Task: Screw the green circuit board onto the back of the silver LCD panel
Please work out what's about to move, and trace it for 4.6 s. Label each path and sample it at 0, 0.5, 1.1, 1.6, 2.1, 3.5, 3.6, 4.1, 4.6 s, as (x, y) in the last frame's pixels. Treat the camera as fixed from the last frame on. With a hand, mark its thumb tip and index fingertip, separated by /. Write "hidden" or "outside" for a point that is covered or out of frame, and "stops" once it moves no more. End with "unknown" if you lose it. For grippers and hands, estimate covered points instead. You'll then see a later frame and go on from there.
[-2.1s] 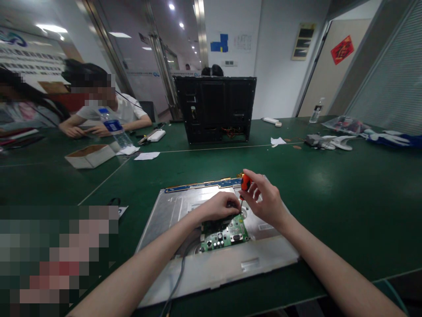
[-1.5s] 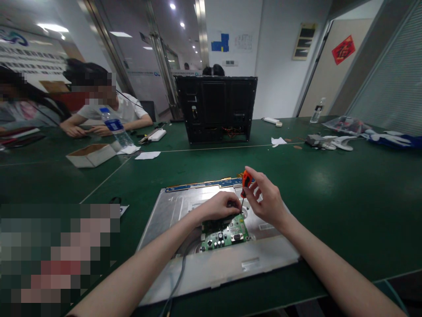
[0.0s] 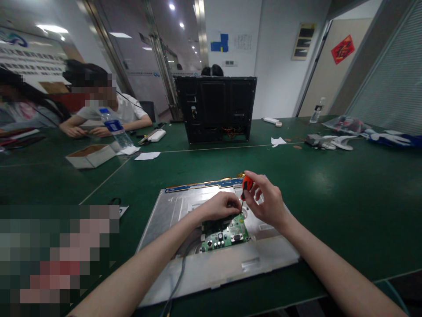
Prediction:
right hand: (247, 192)/(244, 175) (246, 190)/(252, 177) (249, 190)/(248, 176) (248, 189)/(247, 177) (243, 191)/(250, 176) (243, 192)/(249, 176) (242, 191)/(251, 178) (246, 188)/(245, 177) (246, 190)/(254, 178)

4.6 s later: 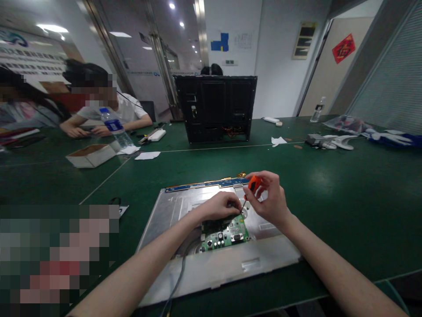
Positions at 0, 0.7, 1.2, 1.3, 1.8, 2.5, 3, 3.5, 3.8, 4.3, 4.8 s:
right hand: (246, 190)/(254, 178) (247, 188)/(247, 172) (247, 188)/(246, 173) (248, 187)/(246, 171) (245, 188)/(249, 173) (245, 189)/(250, 173) (247, 188)/(248, 169) (244, 189)/(248, 175) (247, 189)/(246, 170) (243, 190)/(247, 174) (248, 189)/(249, 170)

